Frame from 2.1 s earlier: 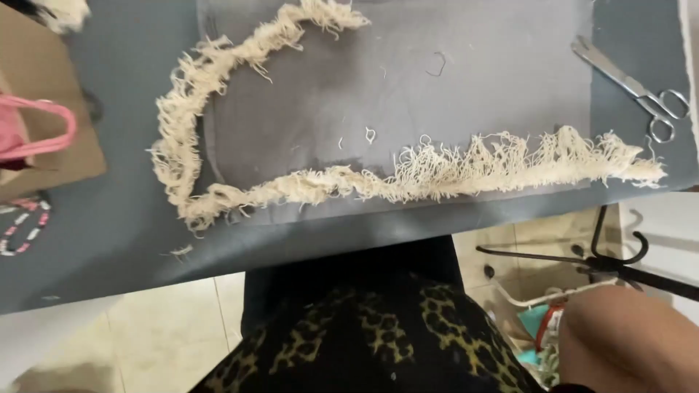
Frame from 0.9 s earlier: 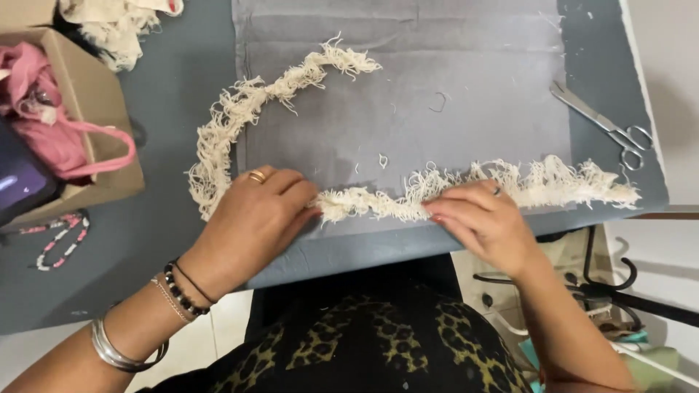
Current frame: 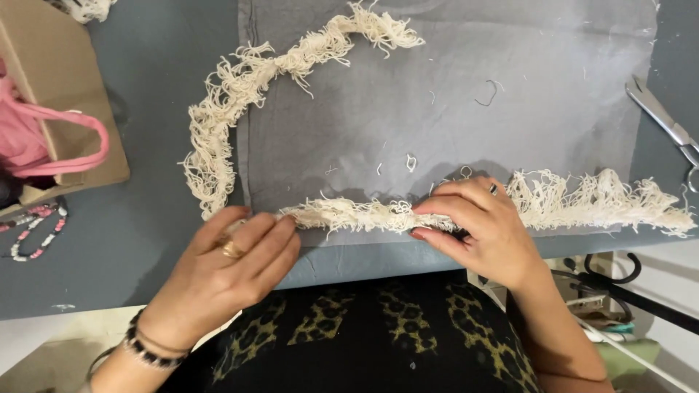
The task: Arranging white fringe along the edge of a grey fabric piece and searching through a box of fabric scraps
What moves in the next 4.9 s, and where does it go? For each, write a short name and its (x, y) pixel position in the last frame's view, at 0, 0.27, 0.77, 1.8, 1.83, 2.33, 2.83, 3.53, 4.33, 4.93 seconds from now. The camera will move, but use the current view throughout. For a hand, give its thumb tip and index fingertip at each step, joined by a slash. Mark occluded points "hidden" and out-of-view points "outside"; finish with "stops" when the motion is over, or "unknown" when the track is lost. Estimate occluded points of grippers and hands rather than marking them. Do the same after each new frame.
white fringe trim: (317, 215) (320, 213) (312, 216) (202, 118) stops
orange pen with red tip and white cap: hidden hidden hidden outside outside outside (113, 24) outside (164, 228) (173, 230)
left hand: (290, 243)/(293, 238) (324, 254)/(332, 245) (350, 259)/(371, 232) (164, 283)/(161, 263) (158, 278)/(149, 260) (138, 302)/(140, 291) outside outside outside outside
right hand: (415, 233)/(417, 209) (407, 237)/(410, 204) (413, 190)/(410, 190) outside outside outside outside outside (39, 263)/(30, 247) (52, 241)/(40, 234)

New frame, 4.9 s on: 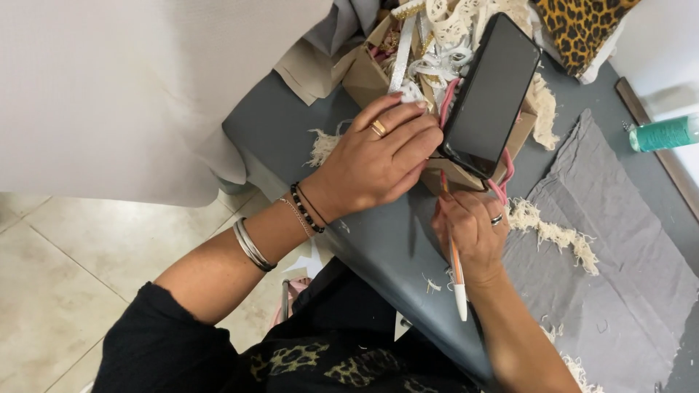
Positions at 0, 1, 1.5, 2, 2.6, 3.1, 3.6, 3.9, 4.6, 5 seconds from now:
white fringe trim: (524, 216) (524, 216) (524, 216) (524, 216) (524, 216) (507, 312) (512, 311) (498, 305) (497, 317) (498, 314)
orange pen with red tip and white cap: (453, 248) (466, 256) (468, 260) (525, 242) (523, 176) stops
left hand: (434, 153)/(444, 127) (434, 156)/(444, 130) (432, 158)/(444, 130) (436, 169)/(448, 140) (508, 285)/(523, 273) (565, 377)/(580, 373) outside/(578, 378) (570, 349)/(589, 349) outside/(573, 384) outside/(576, 389)
right hand: (437, 203)/(442, 197) (449, 211)/(455, 206) (453, 212)/(456, 206) (496, 248)/(495, 231) (647, 327)/(634, 304) (577, 374)/(581, 350) (604, 365)/(606, 355) outside/(589, 390) outside/(594, 385) (600, 382)/(603, 367)

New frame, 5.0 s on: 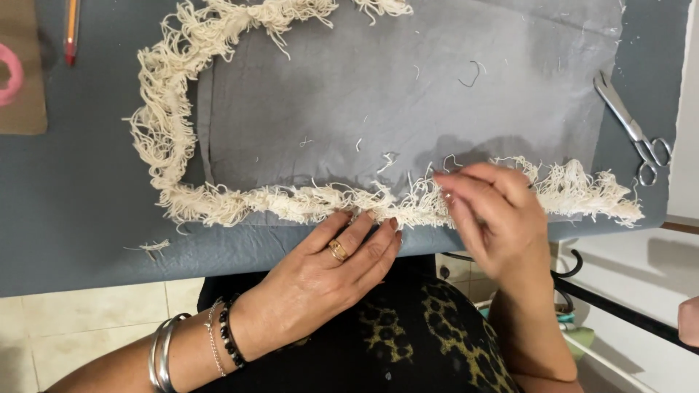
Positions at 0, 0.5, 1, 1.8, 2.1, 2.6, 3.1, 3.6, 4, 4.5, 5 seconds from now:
white fringe trim: (284, 203) (277, 204) (257, 203) (262, 202) (265, 201) (259, 201) (276, 206) (262, 209) (262, 209) (259, 209) (266, 208)
left hand: (371, 262)/(399, 236) (361, 267)/(391, 241) (373, 213)/(360, 205) (361, 222)/(359, 216) (374, 216)/(367, 205) (343, 207)/(341, 194) (366, 259)/(366, 259) (349, 254)/(363, 231) (355, 254)/(363, 232) (353, 263)/(369, 246) (358, 260)/(370, 240)
right hand: (451, 188)/(441, 171) (418, 171)/(414, 164) (399, 223)/(410, 175) (407, 199)/(407, 192) (411, 202)/(404, 166) (367, 231)/(368, 198) (377, 213)/(368, 173) (371, 215)/(368, 193) (367, 204)/(361, 171) (403, 244)/(391, 222) (391, 232)/(379, 190)

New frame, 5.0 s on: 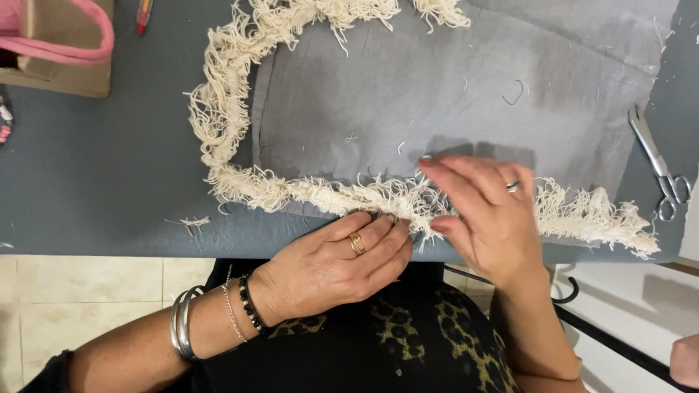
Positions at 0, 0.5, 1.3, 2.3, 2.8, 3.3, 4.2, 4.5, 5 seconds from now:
left hand: (397, 256)/(409, 238) (394, 253)/(407, 241) (398, 255)/(413, 246) (427, 262)/(434, 261) (436, 267)/(423, 242) (430, 272)/(443, 230) (422, 268)/(427, 234) (423, 269)/(427, 233) (434, 271)/(427, 225)
right hand: (428, 233)/(419, 191) (423, 250)/(407, 197) (438, 223)/(434, 165) (438, 266)/(434, 228) (432, 255)/(440, 234) (445, 206)/(451, 194) (465, 231)/(463, 183) (463, 228)/(465, 183) (444, 249)/(454, 228)

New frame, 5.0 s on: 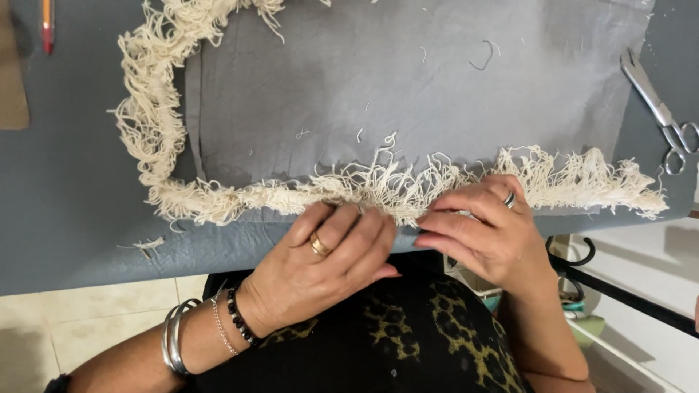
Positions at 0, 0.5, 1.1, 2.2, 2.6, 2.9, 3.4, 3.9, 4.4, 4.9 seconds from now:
left hand: (402, 267)/(389, 220) (400, 268)/(397, 225) (407, 269)/(407, 217) (401, 266)/(402, 224) (405, 266)/(404, 227) (414, 264)/(411, 220) (408, 263)/(406, 228) (417, 265)/(419, 221) (430, 258)/(453, 234) (425, 271)/(449, 241)
right hand: (417, 239)/(424, 217) (417, 272)/(415, 217) (435, 254)/(432, 194) (432, 272)/(406, 207) (444, 231)/(460, 198) (427, 283)/(428, 215) (446, 281)/(447, 209) (495, 271)/(491, 215) (515, 271)/(496, 209) (458, 281)/(438, 198)

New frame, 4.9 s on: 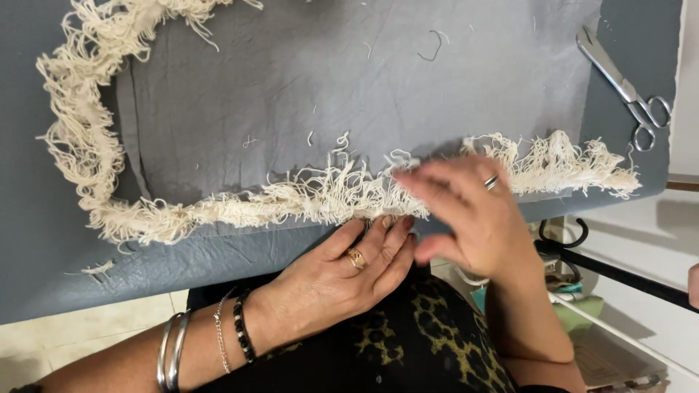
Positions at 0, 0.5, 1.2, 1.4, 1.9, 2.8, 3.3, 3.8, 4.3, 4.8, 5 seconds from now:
left hand: (391, 273)/(413, 240) (383, 277)/(405, 244) (352, 264)/(371, 249) (345, 263)/(342, 229) (342, 264)/(342, 237) (330, 262)/(326, 224) (333, 264)/(323, 226) (336, 265)/(324, 223) (332, 265)/(323, 227) (334, 271)/(324, 228) (340, 271)/(326, 228)
right hand: (420, 281)/(395, 198) (412, 297)/(377, 220) (393, 235)/(392, 207) (411, 226)/(406, 218) (377, 207)/(361, 186) (361, 258)/(361, 208) (365, 264)/(353, 207) (363, 268)/(348, 206) (364, 275)/(348, 204) (358, 294)/(340, 210) (370, 251)/(373, 168)

